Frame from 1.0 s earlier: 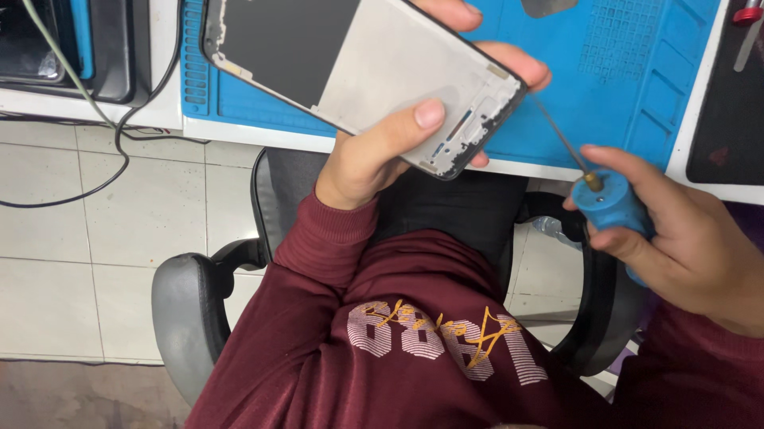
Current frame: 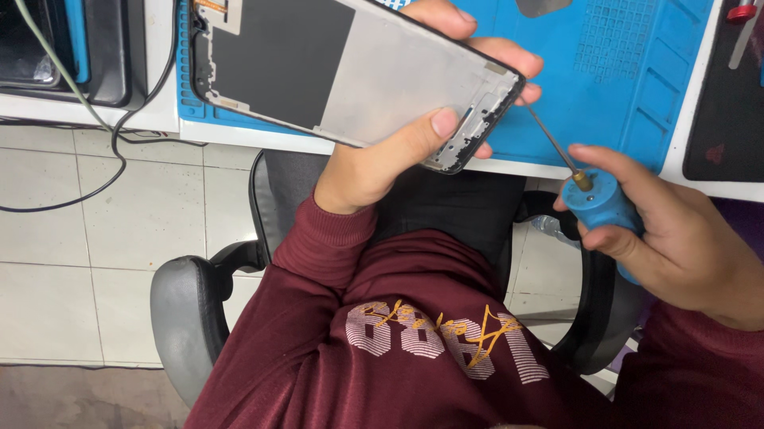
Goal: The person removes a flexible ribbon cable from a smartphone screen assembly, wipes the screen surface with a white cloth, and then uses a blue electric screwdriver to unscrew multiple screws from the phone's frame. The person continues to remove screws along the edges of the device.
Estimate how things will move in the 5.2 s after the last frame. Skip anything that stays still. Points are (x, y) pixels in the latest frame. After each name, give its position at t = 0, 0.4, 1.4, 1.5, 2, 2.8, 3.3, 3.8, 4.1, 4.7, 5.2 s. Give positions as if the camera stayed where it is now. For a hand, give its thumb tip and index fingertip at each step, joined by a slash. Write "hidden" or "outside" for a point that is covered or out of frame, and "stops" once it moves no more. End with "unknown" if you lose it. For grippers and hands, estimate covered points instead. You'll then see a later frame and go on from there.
smartphone frame with silver and black plate: (352, 69) (356, 69) (358, 66) (361, 64) (376, 64) (388, 60) (390, 61) (387, 59) (384, 53) stops
blue electric screwdriver: (603, 207) (610, 205) (611, 202) (613, 201) (607, 201) (586, 204) (578, 208) (570, 212) (560, 202) (556, 201) (553, 202)
left hand: (455, 114)/(454, 33) (455, 117)/(456, 33) (450, 117)/(461, 32) (449, 119)/(464, 36) (457, 128)/(486, 54) (353, 75)/(484, 72) (300, 53)/(472, 73) (279, 55)/(474, 61) (264, 64)/(470, 24) (259, 36)/(466, 40) (245, 27)/(459, 43)
right hand: (585, 239)/(574, 154) (593, 237)/(582, 151) (591, 233)/(583, 150) (594, 233)/(587, 150) (590, 237)/(579, 147) (573, 237)/(558, 159) (567, 239)/(552, 163) (560, 242)/(544, 165) (554, 228)/(535, 154) (550, 228)/(528, 153) (548, 229)/(527, 154)

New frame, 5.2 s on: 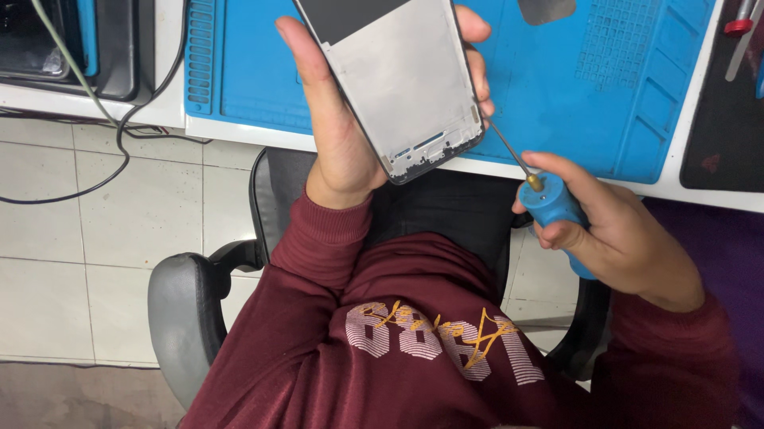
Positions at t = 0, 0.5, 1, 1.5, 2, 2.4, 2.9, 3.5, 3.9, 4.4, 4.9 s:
smartphone frame with silver and black plate: (388, 52) (400, 57) (421, 63) (419, 64) (409, 61) (413, 67) (395, 47) (345, 26) (339, 33) (255, 84) (277, 80)
blue electric screwdriver: (552, 206) (552, 203) (555, 183) (555, 188) (549, 213) (548, 188) (536, 177) (618, 91) outside stops
left hand: (255, 28)/(464, 49) (286, 36)/(474, 53) (313, 35)/(491, 41) (313, 39)/(491, 42) (298, 33)/(478, 36) (304, 32)/(484, 47) (290, 23)/(463, 24) outside (244, 4)/outside (149, 55)/(278, 27) (168, 58)/(263, 11)
right hand: (545, 232)/(526, 159) (547, 224)/(525, 153) (549, 201)/(531, 131) (549, 205)/(530, 136) (540, 229)/(520, 160) (541, 210)/(520, 139) (512, 183)/(502, 120) (558, 103)/(611, 29) outside outside/(377, 413) outside

